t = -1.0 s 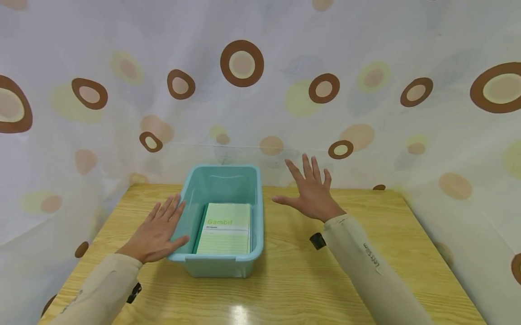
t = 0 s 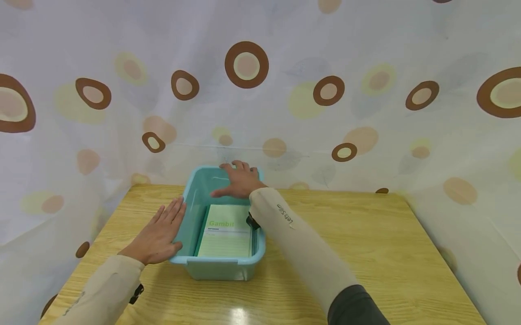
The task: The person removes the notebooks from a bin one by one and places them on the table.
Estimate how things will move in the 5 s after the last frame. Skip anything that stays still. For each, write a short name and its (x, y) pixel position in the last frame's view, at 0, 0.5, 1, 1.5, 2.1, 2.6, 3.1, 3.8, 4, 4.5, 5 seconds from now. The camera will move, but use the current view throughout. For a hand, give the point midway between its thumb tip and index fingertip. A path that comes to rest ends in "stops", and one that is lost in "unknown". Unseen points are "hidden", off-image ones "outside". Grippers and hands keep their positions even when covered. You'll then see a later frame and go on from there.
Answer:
light green notebook: (227, 232) (227, 232) (227, 232) (227, 232) (225, 232) (225, 231) (226, 228) (228, 219) (228, 212) (229, 189) (243, 154)
right hand: (224, 179) (220, 193) (222, 211) (221, 217) (221, 205) (219, 202) (217, 196) (216, 180) (216, 175) (218, 152) (237, 114)

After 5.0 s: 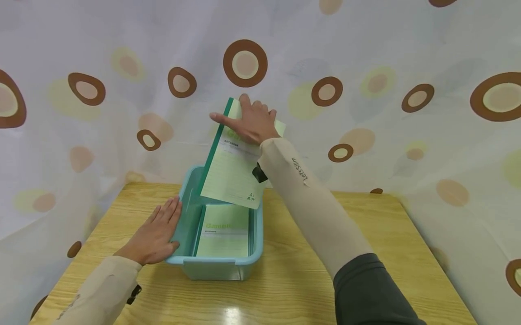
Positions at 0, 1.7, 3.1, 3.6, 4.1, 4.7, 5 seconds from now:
light green notebook: (242, 153) (304, 213) (294, 225) stops
right hand: (235, 113) (286, 181) (278, 193) (276, 177) (266, 158) (234, 158) (223, 175)

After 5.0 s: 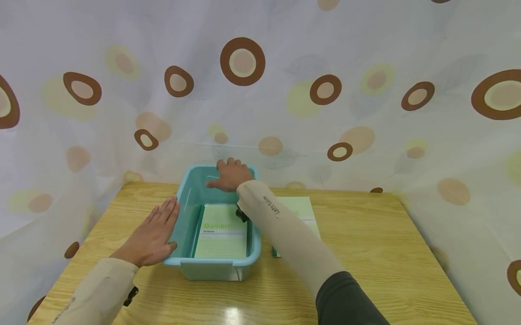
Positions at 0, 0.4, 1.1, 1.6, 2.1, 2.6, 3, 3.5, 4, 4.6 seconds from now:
light green notebook: (221, 232) (221, 232) (221, 232) (221, 232) (219, 230) (219, 229) (220, 228) (222, 226) (221, 220) (222, 199)
right hand: (221, 175) (217, 185) (214, 201) (213, 212) (211, 207) (211, 202) (209, 200) (209, 192) (206, 180) (205, 159)

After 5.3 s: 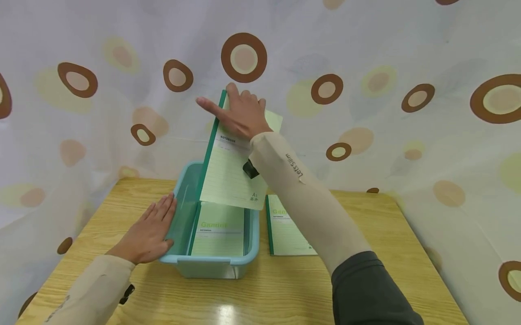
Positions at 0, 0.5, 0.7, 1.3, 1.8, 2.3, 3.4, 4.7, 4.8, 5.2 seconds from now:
light green notebook: (239, 151) (290, 143) (313, 156) (351, 201) (357, 226) (352, 233) (348, 236) stops
right hand: (223, 100) (278, 92) (299, 108) (329, 160) (330, 191) (327, 194) (318, 189) (215, 171) (214, 175) (215, 181)

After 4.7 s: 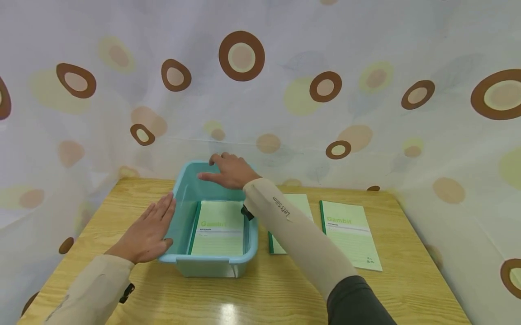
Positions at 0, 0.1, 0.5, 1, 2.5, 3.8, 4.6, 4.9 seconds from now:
light green notebook: (218, 228) (218, 228) (218, 228) (218, 228) (217, 227) (219, 223) (218, 210) (217, 200)
right hand: (214, 171) (213, 175) (215, 180) (211, 190) (208, 197) (205, 187) (202, 167) (201, 157)

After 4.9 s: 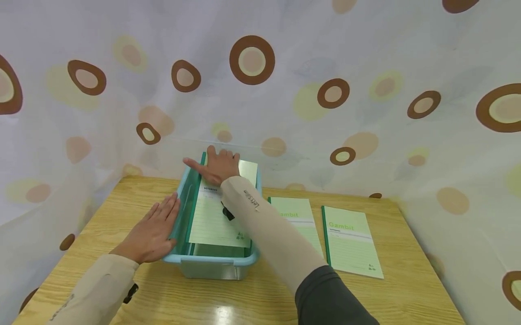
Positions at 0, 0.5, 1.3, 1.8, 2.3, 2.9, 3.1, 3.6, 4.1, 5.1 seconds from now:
light green notebook: (222, 201) (236, 173) (303, 191) (318, 234) (308, 264) (304, 286) (304, 288) stops
right hand: (207, 158) (222, 124) (289, 144) (297, 192) (285, 224) (276, 243) (276, 246) (277, 248) (280, 224) (236, 164)

